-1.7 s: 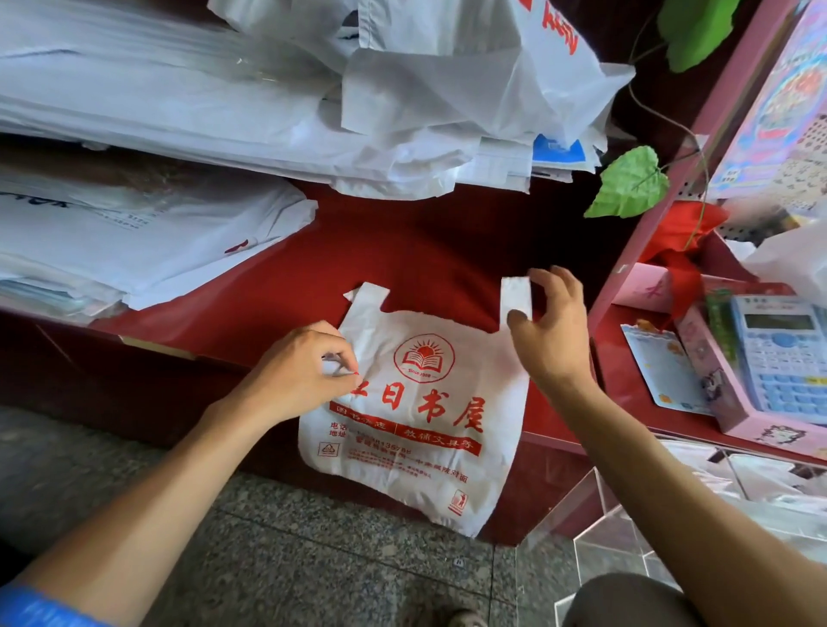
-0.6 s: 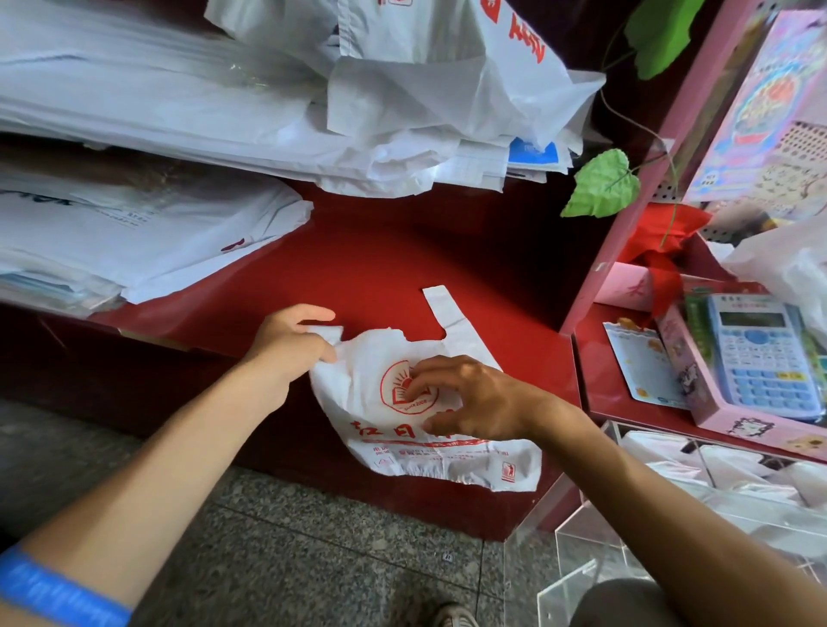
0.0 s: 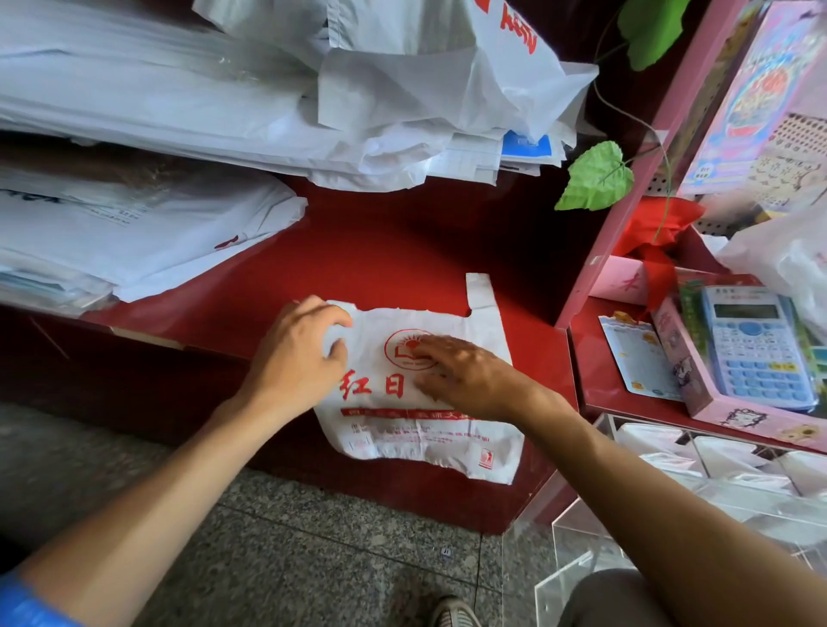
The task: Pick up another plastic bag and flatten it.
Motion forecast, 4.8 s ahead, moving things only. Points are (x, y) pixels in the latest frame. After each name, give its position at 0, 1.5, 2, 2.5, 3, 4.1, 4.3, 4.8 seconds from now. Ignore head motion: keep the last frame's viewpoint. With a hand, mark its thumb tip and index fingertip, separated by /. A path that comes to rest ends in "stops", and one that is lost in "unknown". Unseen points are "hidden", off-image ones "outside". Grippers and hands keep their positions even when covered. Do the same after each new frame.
white plastic bag with red print: (416, 390) (406, 389) (414, 380) (400, 345) (397, 324) (406, 322) (406, 325) (407, 330)
left hand: (342, 346)/(353, 331) (281, 305)/(280, 275) (342, 350)/(348, 352) (412, 409)/(383, 324) (396, 376)/(409, 335) (321, 336)/(288, 362) (321, 332)/(296, 359) (321, 336)/(304, 362)
right hand: (416, 375)/(414, 342) (420, 390)/(406, 364) (421, 378)/(410, 344) (424, 376)/(431, 354) (429, 417)/(420, 345) (493, 333)/(507, 360) (496, 329)/(503, 354) (489, 331)/(504, 351)

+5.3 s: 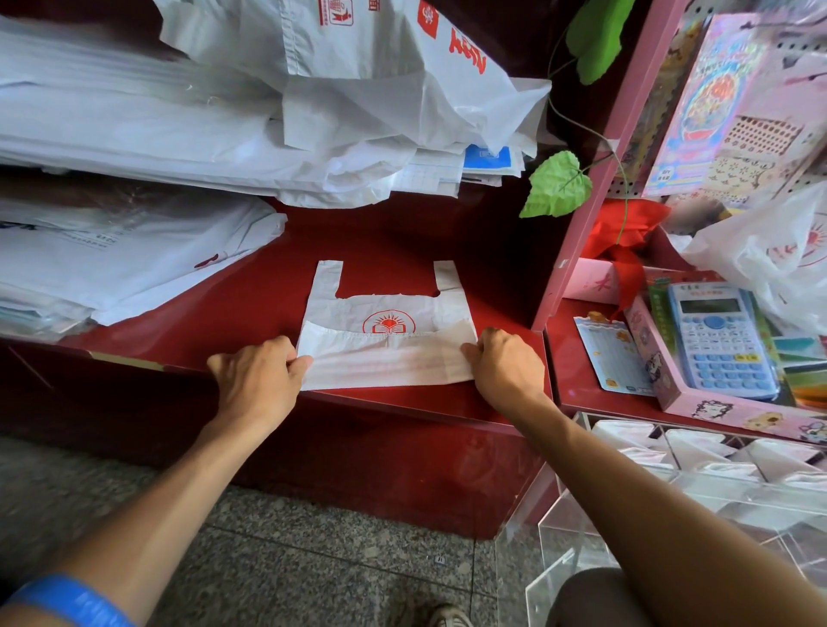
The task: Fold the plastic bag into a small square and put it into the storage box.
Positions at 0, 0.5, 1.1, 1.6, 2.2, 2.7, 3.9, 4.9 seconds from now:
left hand: (304, 350)/(288, 369) (322, 370)/(338, 353) (386, 366)/(384, 331) (387, 381)/(380, 335) (336, 358)/(320, 327) (294, 406)/(307, 344) (293, 364)/(298, 350) (373, 359)/(370, 323)
right hand: (466, 340)/(483, 350) (464, 343)/(482, 349) (466, 343)/(485, 350) (372, 353)/(374, 338) (420, 357)/(446, 323) (443, 437)/(449, 346) (467, 348)/(476, 335) (384, 356)/(396, 325)

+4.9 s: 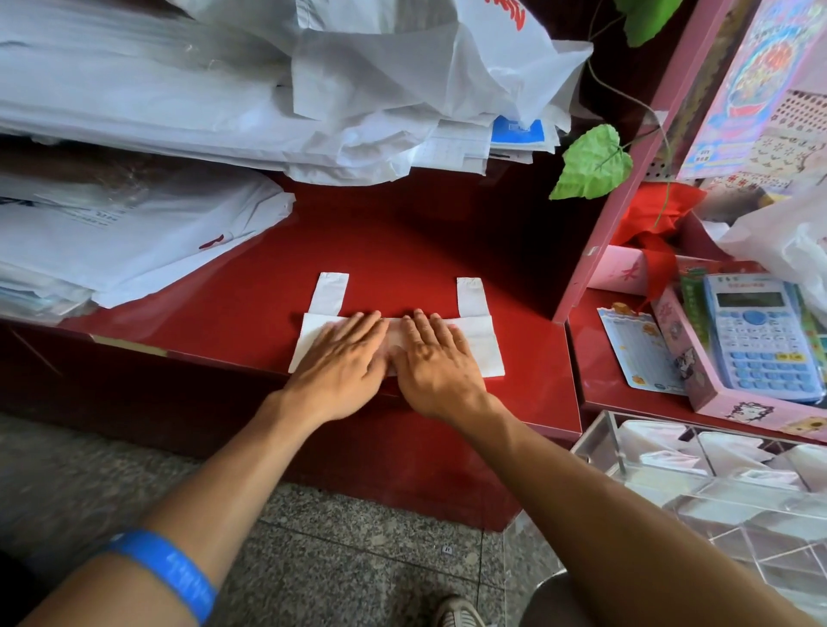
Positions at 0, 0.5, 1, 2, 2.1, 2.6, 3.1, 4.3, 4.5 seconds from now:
white plastic bag with red print: (397, 344) (394, 346) (391, 377) (392, 354) (395, 355) (413, 346) (360, 314) (389, 335) (388, 335)
left hand: (386, 350)/(382, 311) (365, 359)/(337, 313) (289, 391)/(314, 352) (295, 392)/(309, 373) (297, 383)/(311, 367) (310, 320)/(314, 308) (321, 352)/(312, 331) (363, 384)/(378, 369) (370, 390)/(382, 379)
right hand: (397, 347)/(410, 313) (422, 353)/(460, 315) (452, 422)/(464, 341) (497, 388)/(482, 365) (497, 382)/(484, 366) (521, 312)/(518, 303) (461, 334)/(462, 309) (421, 384)/(411, 371) (417, 384)/(404, 380)

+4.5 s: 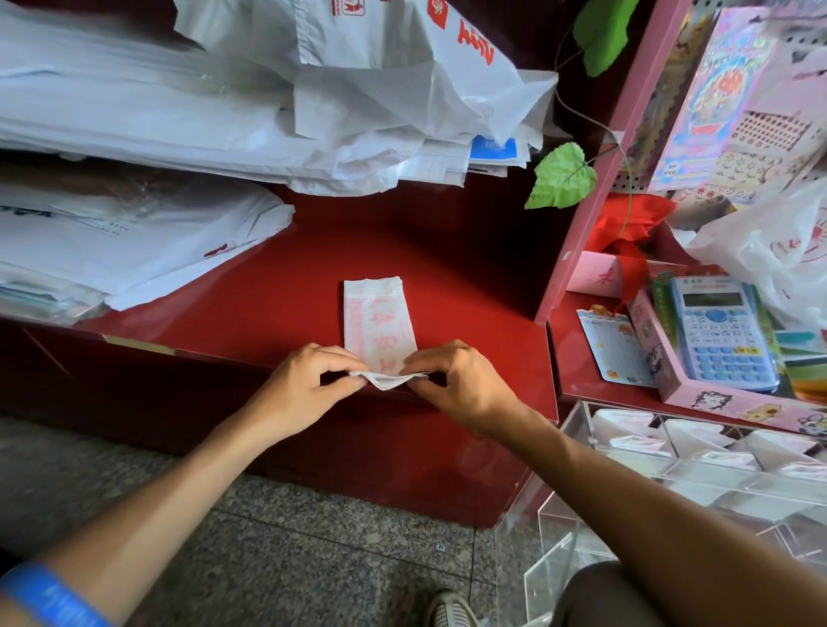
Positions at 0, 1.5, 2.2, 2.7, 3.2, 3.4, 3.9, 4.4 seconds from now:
white plastic bag with red print: (380, 332) (385, 340) (389, 344) (393, 347) (389, 347) (389, 348) stops
left hand: (364, 383)/(375, 372) (360, 348)/(342, 383) (354, 389)/(369, 362) (359, 365)/(360, 343) (350, 366)/(361, 351) (352, 386)/(374, 355) (352, 379)/(364, 371) (359, 366)/(371, 364)
right hand: (406, 377)/(395, 374) (409, 368)/(417, 365) (403, 394)/(409, 359) (421, 366)/(429, 355) (424, 367)/(415, 348) (411, 381)/(407, 353) (422, 380)/(415, 368) (424, 366)/(425, 361)

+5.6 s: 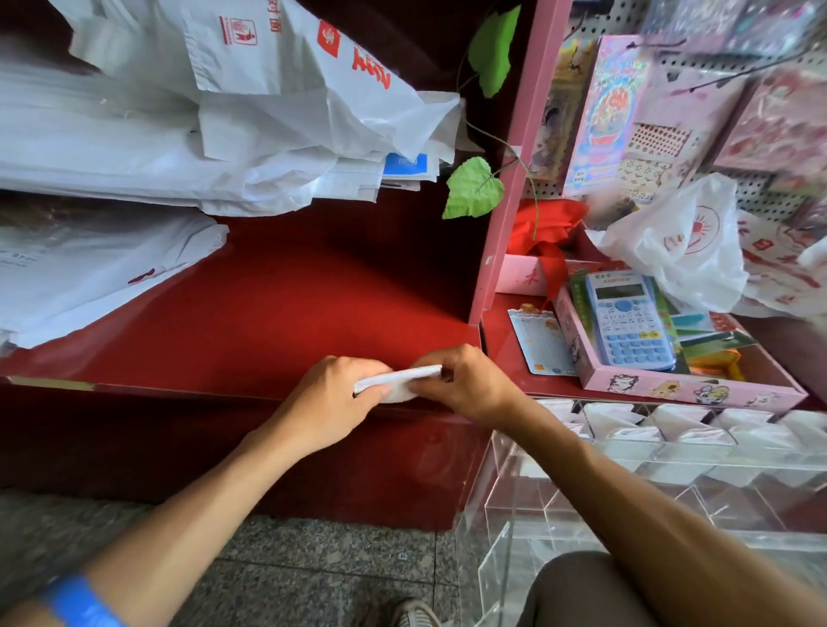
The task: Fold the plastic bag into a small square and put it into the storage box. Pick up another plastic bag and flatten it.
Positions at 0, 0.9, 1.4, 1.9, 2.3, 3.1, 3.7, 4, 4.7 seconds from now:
white plastic bag with red print: (397, 383) (707, 425) outside outside outside outside outside stops
left hand: (386, 384)/(379, 396) (560, 485)/(531, 378) (561, 487)/(534, 379) (561, 488)/(534, 380) (562, 486)/(535, 380) (561, 483)/(534, 380) (555, 483)/(534, 378) (562, 484)/(534, 377) (510, 445)/(493, 356)
right hand: (411, 387)/(410, 390) (728, 409)/(718, 397) outside outside outside outside outside outside/(815, 415) (632, 296)/(626, 293)

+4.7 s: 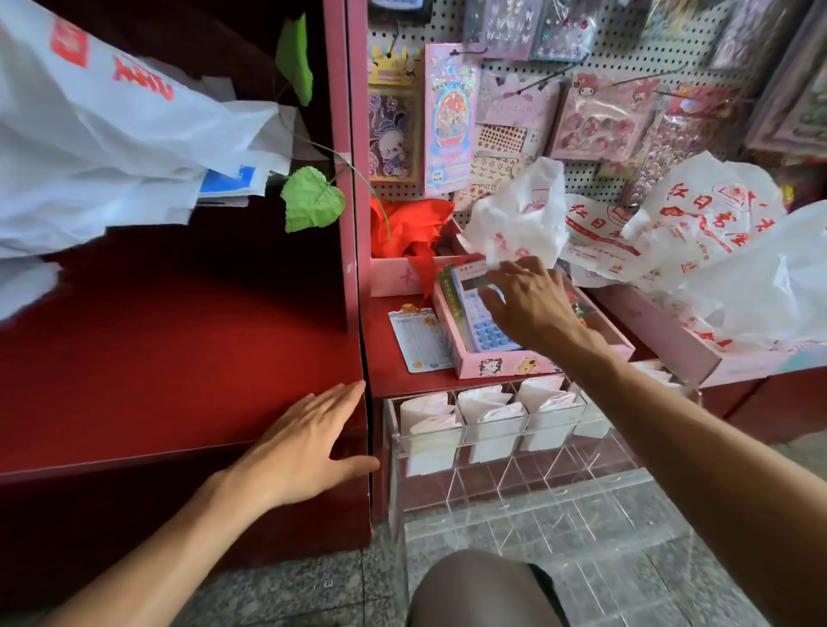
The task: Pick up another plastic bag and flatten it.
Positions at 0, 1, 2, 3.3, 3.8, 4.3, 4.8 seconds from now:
white plastic bag with red print: (519, 217) (93, 490) (58, 468) (91, 517) (61, 518) (50, 500) (43, 498)
left hand: (383, 451)/(362, 364) (4, 391)/(38, 378) outside outside outside outside outside
right hand: (481, 286)/(480, 283) (133, 336)/(112, 325) (139, 407)/(128, 355) (198, 337)/(180, 358) (206, 321)/(188, 308) (227, 330)/(223, 298) (202, 443)/(185, 408)

